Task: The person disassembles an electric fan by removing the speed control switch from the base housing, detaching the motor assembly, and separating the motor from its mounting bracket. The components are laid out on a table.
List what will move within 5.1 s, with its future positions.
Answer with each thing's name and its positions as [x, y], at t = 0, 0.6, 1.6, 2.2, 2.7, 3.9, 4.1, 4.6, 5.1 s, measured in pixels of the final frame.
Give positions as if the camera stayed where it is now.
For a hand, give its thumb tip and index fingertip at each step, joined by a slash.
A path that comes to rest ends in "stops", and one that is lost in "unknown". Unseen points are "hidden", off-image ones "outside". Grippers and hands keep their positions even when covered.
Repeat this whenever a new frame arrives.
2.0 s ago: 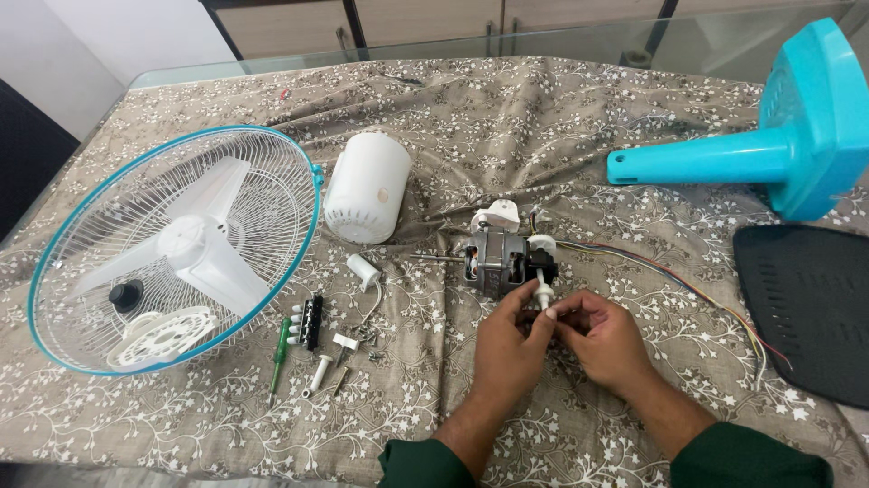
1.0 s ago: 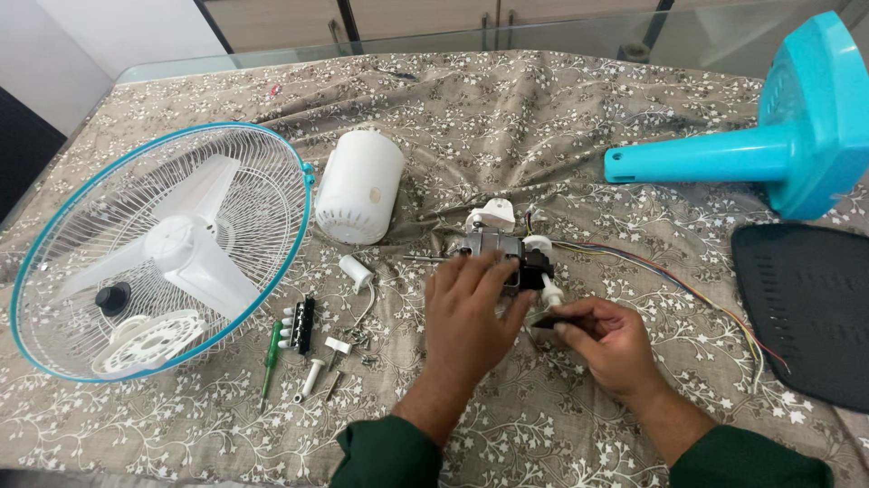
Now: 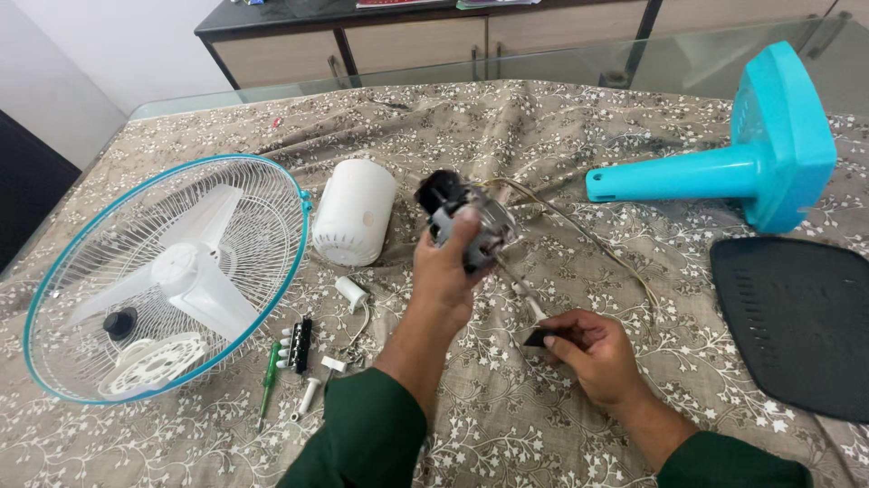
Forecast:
metal fan motor with wires: [471, 225] [479, 281] [496, 285] [509, 289] stops
black gearbox cover: [543, 336] [578, 305] [587, 300] [593, 306] [625, 327] [639, 358] [640, 366] [646, 365] [635, 369]
white plastic gear shaft: [535, 310] [571, 282] [584, 275] [608, 288] [628, 299] [620, 325] [616, 332] stops
small white gear: hidden [532, 289] [532, 289] [532, 289] [532, 289] [532, 289] [532, 289] [532, 289] [532, 358]
left hand: [477, 223]/[466, 214] [456, 285]/[479, 278] [486, 288]/[520, 299] [505, 313]/[549, 324] [595, 356]/[569, 310] [573, 366]/[567, 329] [553, 369]/[564, 340] [543, 375]/[521, 341] [535, 374]/[520, 350]
right hand: [550, 341]/[545, 327] [583, 313]/[585, 299] [600, 306]/[604, 293] [608, 308]/[614, 300] [635, 328]/[635, 316] [653, 361]/[645, 342] [655, 370]/[646, 353] [660, 370]/[649, 352] [651, 370]/[641, 352]

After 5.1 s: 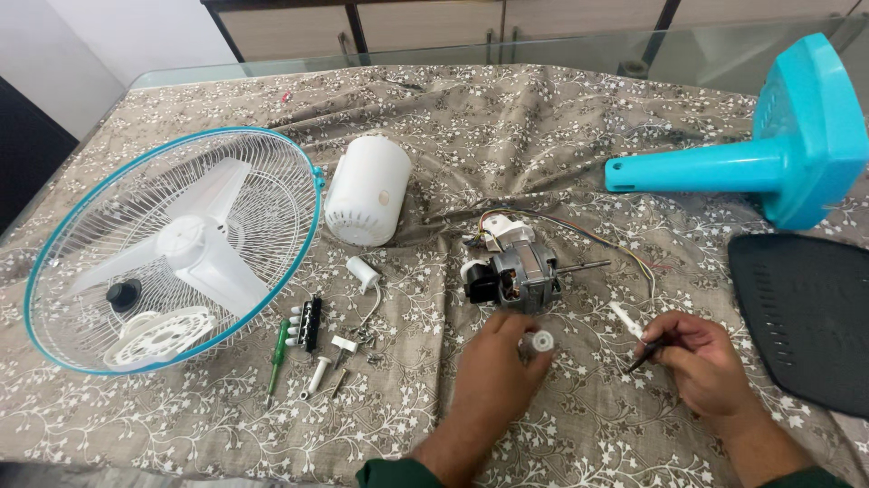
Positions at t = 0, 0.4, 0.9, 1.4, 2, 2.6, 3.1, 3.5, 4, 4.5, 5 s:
black gearbox cover: [644, 355] [554, 386] [558, 381] [565, 367] [564, 358] [558, 361] [545, 369] [540, 367] [538, 364] [541, 359] [567, 360]
white plastic gear shaft: [626, 320] [530, 353] [530, 354] [535, 349] [533, 342] [530, 344] [522, 357] [520, 358] [521, 360] [524, 355] [521, 347]
small white gear: [542, 342] [501, 339] [499, 340] [503, 342] [497, 338] [502, 338] [513, 355] [515, 355] [515, 358] [518, 355] [516, 347]
left hand: [547, 356]/[533, 332] [513, 352]/[500, 328] [508, 357]/[498, 330] [507, 359]/[502, 330] [502, 351]/[503, 320] [506, 356]/[510, 325] [518, 370]/[520, 338] [522, 372]/[506, 353] [520, 375]/[511, 357] [514, 367]/[515, 350] [507, 357]/[501, 345]
right hand: [660, 356]/[651, 338] [571, 384]/[562, 370] [573, 372]/[562, 360] [578, 360]/[566, 347] [578, 351]/[567, 338] [570, 356]/[557, 344] [553, 367]/[541, 349] [556, 360]/[549, 344] [543, 387]/[536, 348] [546, 385]/[542, 342] [557, 382]/[550, 341]

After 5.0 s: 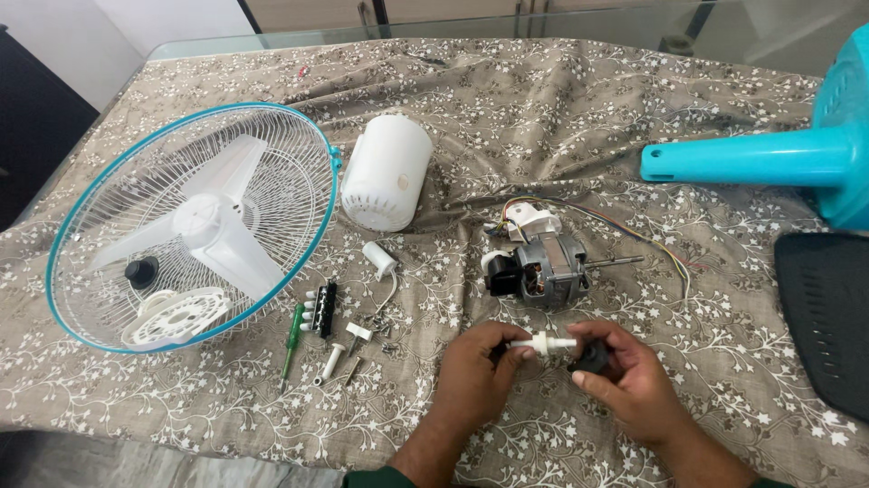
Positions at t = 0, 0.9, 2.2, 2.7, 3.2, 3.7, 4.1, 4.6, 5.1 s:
black gearbox cover: [591, 358] [587, 370] [529, 333] [530, 335] [530, 338] [545, 351] [557, 361] stops
white plastic gear shaft: [545, 343] [536, 347] [512, 298] stops
small white gear: [539, 343] [541, 351] [510, 287] hidden hidden hidden hidden hidden hidden
left hand: [529, 352]/[523, 339] [522, 350]/[527, 333] [488, 301]/[475, 253] [491, 315]/[494, 262] [494, 319]/[483, 258] [521, 320]/[490, 256] [517, 310]/[491, 260] [518, 311]/[495, 267] [521, 314]/[495, 269]
right hand: [579, 380]/[574, 336] [555, 369]/[555, 360] [519, 298]/[508, 303] [526, 297]/[517, 303] [533, 296]/[521, 312] [556, 326]/[536, 324] [563, 361]/[551, 331] stops

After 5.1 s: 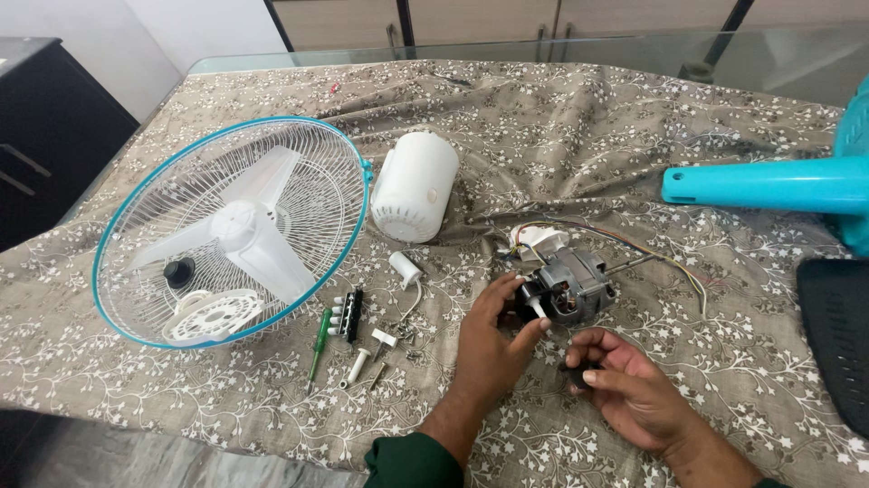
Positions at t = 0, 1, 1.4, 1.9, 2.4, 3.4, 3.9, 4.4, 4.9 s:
black gearbox cover: [581, 374] [562, 353] [559, 353] [545, 327] [543, 309] [533, 303] stops
left hand: [545, 324]/[520, 280] [551, 322]/[524, 276] [543, 317]/[519, 276] [521, 304]/[526, 274] [534, 316]/[526, 273] [527, 316]/[519, 271] [524, 314]/[515, 271] [525, 315]/[515, 276] [530, 323]/[505, 272]
right hand: [588, 376]/[577, 343] [572, 362]/[576, 336] [570, 363]/[573, 341] [562, 338]/[566, 318] [552, 321]/[561, 304] [548, 323]/[554, 290] [546, 322]/[555, 289] [545, 319]/[560, 291] [549, 324]/[565, 292]

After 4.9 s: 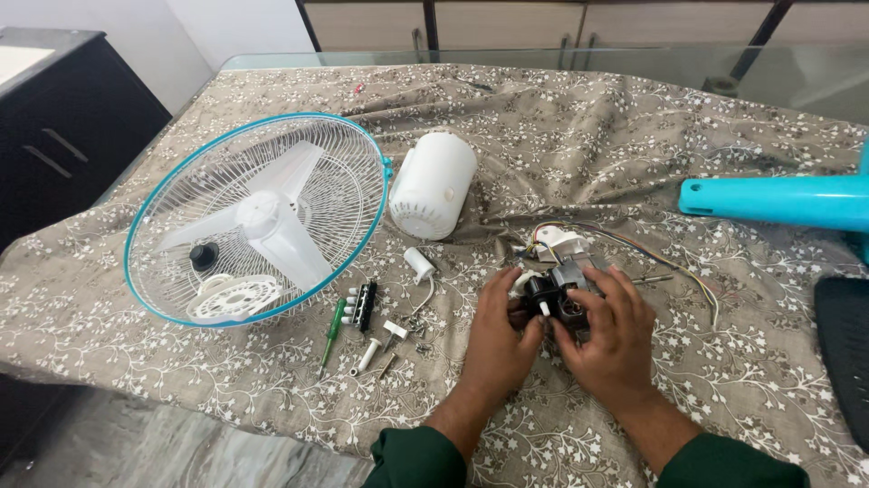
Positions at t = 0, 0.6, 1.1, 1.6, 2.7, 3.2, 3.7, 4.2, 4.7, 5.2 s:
left hand: [538, 320]/[516, 269] [386, 348]/[377, 333] [391, 361]/[377, 336] [400, 359]/[370, 324] [383, 360]/[364, 334] [382, 359]/[366, 338] [396, 369]/[390, 347] [402, 373]/[393, 358] [399, 372]/[396, 363] [390, 365]/[385, 359]
right hand: [556, 323]/[574, 292] [517, 361]/[523, 357] [430, 350]/[416, 327] [437, 343]/[429, 324] [442, 333]/[444, 325] [439, 341]/[439, 332] [431, 349]/[416, 322] [426, 369]/[428, 346] [428, 361]/[432, 348] [444, 335]/[441, 326]

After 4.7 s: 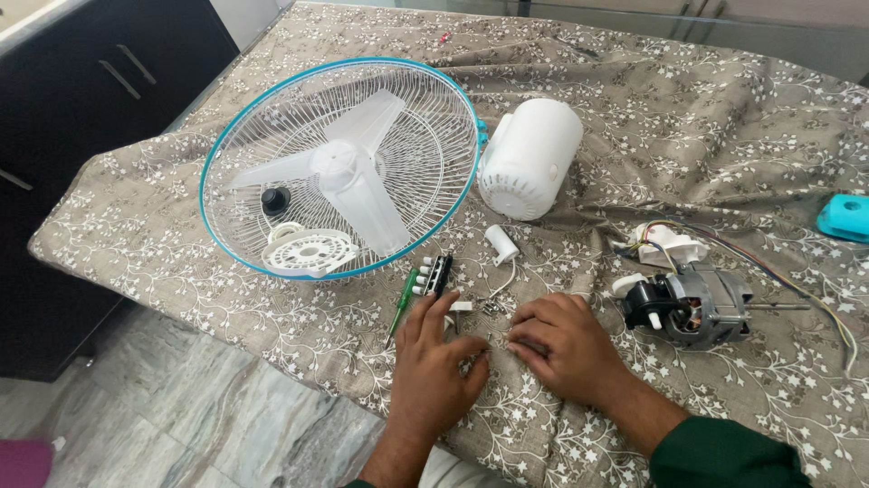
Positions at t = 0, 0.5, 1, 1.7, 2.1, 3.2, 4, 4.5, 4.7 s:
metal fan motor with wires: [705, 305] [705, 305] [705, 305] [705, 305] [705, 305] [705, 305] [703, 290] [694, 290] [694, 290]
small metal screw: hidden [530, 317] [550, 362] [638, 399] [645, 395] [683, 363] [683, 318] [672, 310] hidden
left hand: [483, 359]/[481, 349] [474, 350]/[470, 342] [471, 345]/[470, 332] [623, 392]/[618, 359] [640, 400]/[630, 363] [637, 329]/[626, 262] [651, 323]/[636, 266] stops
right hand: [512, 352]/[517, 339] [536, 328]/[534, 319] [563, 379]/[555, 360] [649, 409]/[660, 385] [656, 419]/[656, 392] [692, 377]/[689, 364] [690, 325]/[698, 316] [674, 312]/[685, 308] [697, 318]/[705, 309]

